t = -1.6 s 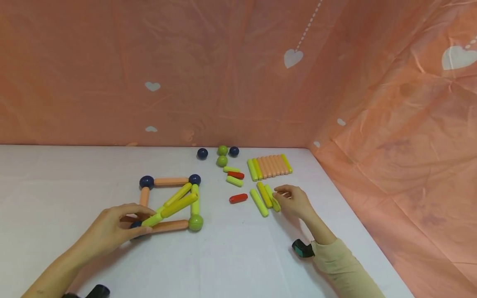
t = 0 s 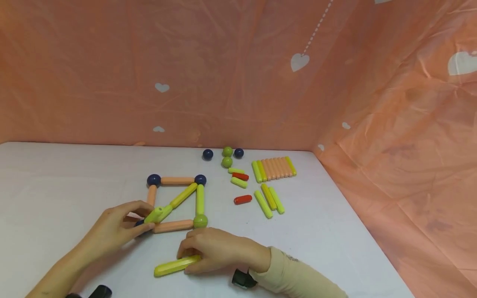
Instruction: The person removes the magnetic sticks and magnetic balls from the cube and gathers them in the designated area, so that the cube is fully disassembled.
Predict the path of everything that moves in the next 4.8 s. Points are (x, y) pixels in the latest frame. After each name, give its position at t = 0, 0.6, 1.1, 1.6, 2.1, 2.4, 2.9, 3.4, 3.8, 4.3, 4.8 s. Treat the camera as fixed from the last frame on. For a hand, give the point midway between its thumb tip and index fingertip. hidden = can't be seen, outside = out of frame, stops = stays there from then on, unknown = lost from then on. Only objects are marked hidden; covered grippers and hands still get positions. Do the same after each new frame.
long yellow magnetic stick: (176, 266) (238, 204) (285, 192) (284, 199) stops
short lime magnetic stick: (154, 216) (154, 217) (154, 215) (155, 215) (156, 219) (154, 219) (153, 216) (157, 216) (164, 217) (183, 203) (228, 188)
dark blue magnetic ball: (142, 225) (142, 227) (144, 227) (145, 227) (143, 229) (143, 228) (144, 227) (147, 227) (149, 227) stops
right hand: (180, 266) (238, 211) (282, 197) (283, 200) (233, 196) (202, 213) (195, 218) (153, 218) (161, 218) (180, 204) (227, 187)

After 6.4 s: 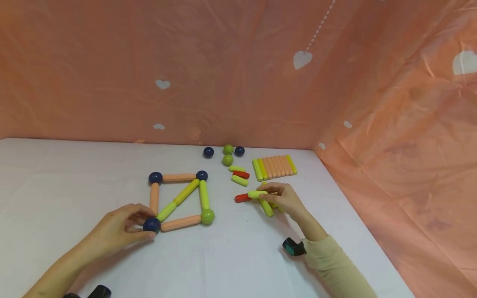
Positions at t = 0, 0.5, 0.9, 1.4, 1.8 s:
short lime magnetic stick: (257, 195) (243, 186) (237, 190) stops
short red magnetic stick: (242, 198) (237, 183) stops
left hand: (153, 227) (152, 223) (145, 200) (156, 179) unknown
right hand: (256, 193) (242, 187) (235, 189) (203, 211) unknown

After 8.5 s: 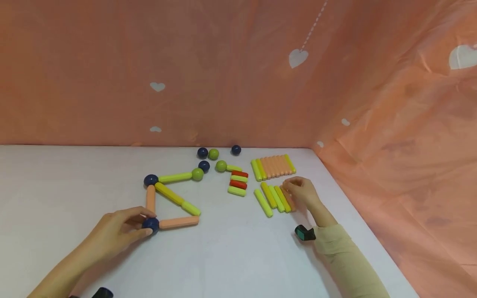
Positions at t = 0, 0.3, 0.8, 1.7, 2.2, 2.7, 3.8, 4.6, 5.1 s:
long peach magnetic stick: (179, 223) (179, 223) (179, 223) (178, 234) (228, 203) (264, 198) (295, 198) stops
right hand: (280, 183) (257, 174) (200, 199) (177, 232) (224, 206) (262, 198) (292, 194) (216, 187) (185, 204)

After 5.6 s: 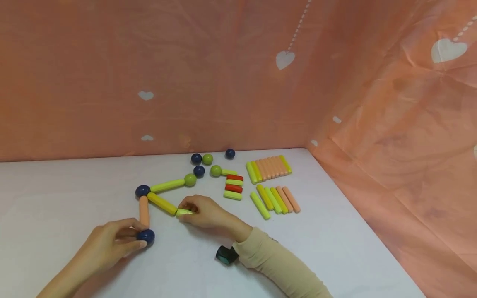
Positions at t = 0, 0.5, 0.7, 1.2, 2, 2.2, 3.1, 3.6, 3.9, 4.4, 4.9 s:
long yellow magnetic stick: (162, 204) (162, 204) (162, 204) (162, 204) (162, 204) (160, 204) (187, 208) (228, 201) (249, 197) (281, 193) (295, 195)
short lime magnetic stick: (185, 213) (221, 203) (231, 202) stops
right hand: (177, 215) (210, 205) (221, 202) (211, 197) (171, 190) (164, 200) (186, 210) (224, 200) (247, 194) (279, 189) (293, 194)

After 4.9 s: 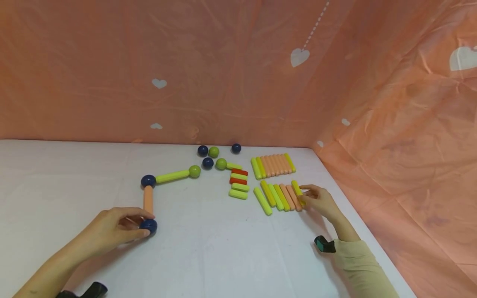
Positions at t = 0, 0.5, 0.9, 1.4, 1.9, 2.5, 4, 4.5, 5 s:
dark blue magnetic ball: (148, 227) (149, 226) (149, 227) (149, 227) (149, 227) (164, 229) (218, 207) (215, 196) (201, 166)
dark blue magnetic ball: (148, 181) (148, 181) (148, 181) (148, 181) (148, 180) (141, 188) (166, 208) stops
green magnetic ball: (195, 171) (195, 171) (195, 171) (195, 171) (195, 171) (183, 167) (111, 201) (101, 212) (99, 215)
long peach magnetic stick: (148, 201) (148, 201) (148, 201) (148, 201) (148, 201) (151, 208) (192, 209) (188, 210) (189, 208)
long lime magnetic stick: (173, 176) (173, 176) (173, 176) (173, 176) (173, 176) (164, 177) (125, 202) (116, 211) (115, 214)
left hand: (148, 226) (148, 226) (143, 208) (144, 178) (151, 176) (143, 187) (169, 210) stops
right hand: (296, 193) (295, 194) (263, 187) (215, 195) (169, 215) (156, 220) (207, 209) (203, 198) (195, 166)

